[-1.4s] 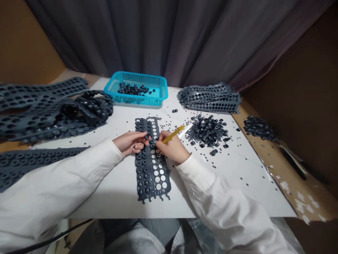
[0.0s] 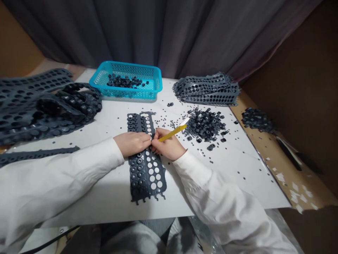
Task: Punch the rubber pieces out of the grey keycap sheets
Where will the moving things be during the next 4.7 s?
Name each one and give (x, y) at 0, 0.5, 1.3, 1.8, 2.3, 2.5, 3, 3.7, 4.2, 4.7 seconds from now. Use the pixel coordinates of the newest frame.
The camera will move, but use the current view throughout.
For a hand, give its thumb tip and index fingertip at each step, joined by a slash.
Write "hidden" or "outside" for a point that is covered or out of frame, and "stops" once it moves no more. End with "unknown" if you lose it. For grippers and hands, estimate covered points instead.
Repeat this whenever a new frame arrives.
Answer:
yellow craft knife: (171, 134) (175, 133) (170, 131) (170, 132) (172, 133) (172, 132) (174, 129) (167, 126) (167, 122) (170, 125)
left hand: (147, 146)/(145, 151) (145, 134)/(145, 133) (146, 141)/(147, 143) (146, 137)/(145, 142) (141, 114)/(141, 113) (135, 84)/(135, 82) (138, 81)/(138, 78) (144, 136)/(144, 136) (146, 134)/(145, 137) (147, 134)/(147, 136)
right hand: (153, 142)/(156, 142) (155, 136)/(157, 137) (153, 137)/(156, 137) (154, 138)/(156, 138) (153, 138)/(156, 137) (153, 138)/(156, 137) (156, 132)/(158, 132) (152, 132)/(154, 132) stops

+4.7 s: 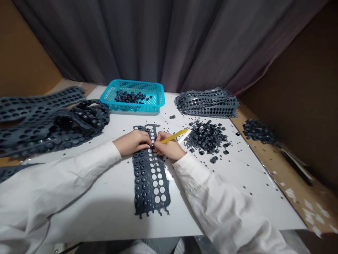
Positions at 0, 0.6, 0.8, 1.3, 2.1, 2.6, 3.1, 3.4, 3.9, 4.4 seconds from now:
yellow craft knife: (173, 137) (174, 138) (169, 137) (169, 137) (170, 136) (175, 132) (174, 130) (171, 132) (172, 132) (166, 131)
left hand: (150, 146)/(151, 148) (150, 147)/(153, 147) (151, 148)/(152, 148) (152, 146)/(151, 149) (144, 128)/(149, 128) (144, 124)/(148, 130) (144, 129)/(144, 131) (147, 142)/(150, 141) (148, 143)/(150, 141) (150, 141)/(151, 144)
right hand: (155, 144)/(158, 142) (155, 143)/(158, 143) (154, 143)/(157, 144) (155, 144)/(157, 143) (154, 145)/(157, 142) (155, 134)/(157, 134) (158, 139)/(158, 140) (156, 139)/(157, 141) stops

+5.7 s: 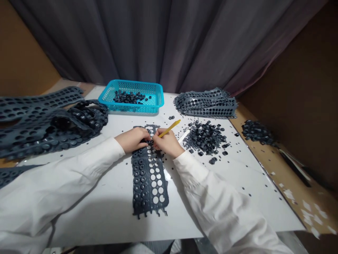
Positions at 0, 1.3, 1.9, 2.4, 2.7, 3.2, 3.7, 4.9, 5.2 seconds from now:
yellow craft knife: (168, 129) (164, 130) (165, 130) (166, 130) (196, 128) (177, 145) (217, 124) (177, 123) (173, 124)
left hand: (149, 144)/(150, 143) (150, 141)/(149, 144) (147, 131)/(146, 133) (149, 135)/(151, 136) (147, 129)/(149, 132) (146, 123)/(152, 130) (138, 129)/(144, 120) (148, 133)/(150, 130) (148, 131)/(150, 130)

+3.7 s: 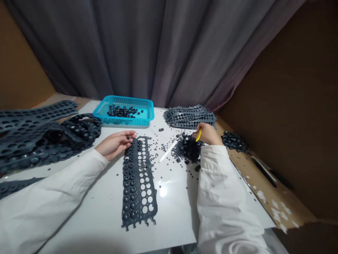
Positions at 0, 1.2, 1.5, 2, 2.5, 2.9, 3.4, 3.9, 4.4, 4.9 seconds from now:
yellow craft knife: (199, 135) (165, 135) (162, 135) (157, 135) (158, 135) (157, 135) (163, 135) (163, 135) (162, 135) (157, 136)
left hand: (130, 140)/(135, 132) (139, 144)/(141, 141) (139, 142)/(141, 141) (139, 143)/(141, 141) (140, 141)/(139, 144) (140, 131)/(140, 133) (140, 132)/(143, 135) (139, 133)/(143, 137) (137, 139)/(140, 138) (140, 145)/(141, 146)
right hand: (195, 135)/(197, 132) (152, 135)/(147, 136) (148, 138)/(149, 139) (145, 139)/(147, 141) (146, 140)/(147, 141) (146, 139)/(147, 141) (148, 138)/(150, 139) (147, 138)/(149, 140) (147, 140)/(149, 142) (145, 141)/(148, 143)

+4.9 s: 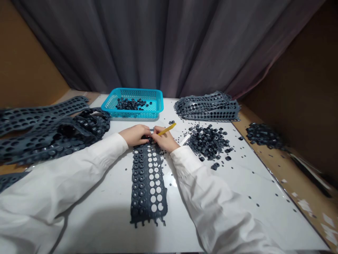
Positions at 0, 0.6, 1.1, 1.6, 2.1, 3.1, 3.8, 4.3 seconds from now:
yellow craft knife: (166, 130) (166, 129) (172, 129) (173, 129) (173, 129) (184, 122) (157, 156) (157, 156)
white craft knife: (184, 140) (184, 140) (184, 140) (184, 140) (184, 140) (184, 140) (174, 152) (192, 119)
small black rubber piece: hidden hidden (146, 132) (149, 139) (149, 139) (144, 132) (142, 141) (144, 144)
left hand: (148, 140)/(149, 140) (147, 126)/(147, 128) (146, 133)/(149, 132) (148, 144)/(149, 137) (149, 139)/(153, 137) (142, 130)/(146, 128) (141, 141)/(143, 141) (142, 145)/(146, 141)
right hand: (153, 135)/(156, 137) (154, 135)/(156, 137) (155, 134)/(157, 136) (156, 134)/(158, 136) (156, 134)/(158, 136) (160, 122)/(156, 119) (183, 145)/(179, 147) (182, 122)/(184, 130)

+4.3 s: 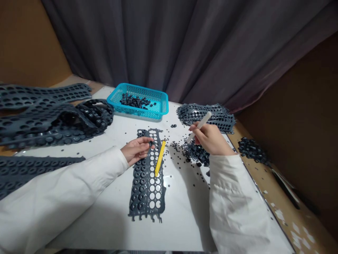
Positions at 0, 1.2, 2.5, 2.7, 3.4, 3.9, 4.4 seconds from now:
white craft knife: (199, 126) (190, 157) (188, 173) (190, 168) (188, 167) (177, 183) (177, 184)
small black rubber piece: (151, 144) (149, 152) (152, 156) (153, 158) (152, 159) (154, 161) (154, 161)
left hand: (150, 145)/(151, 141) (152, 155)/(149, 152) (153, 156)/(150, 153) (153, 161)/(149, 154) (154, 160)/(151, 155) stops
right hand: (189, 127)/(189, 135) (165, 153)/(164, 149) (166, 155)/(167, 155) (168, 153)/(169, 154) (168, 153)/(167, 148) (155, 165)/(167, 162) (155, 165)/(168, 161)

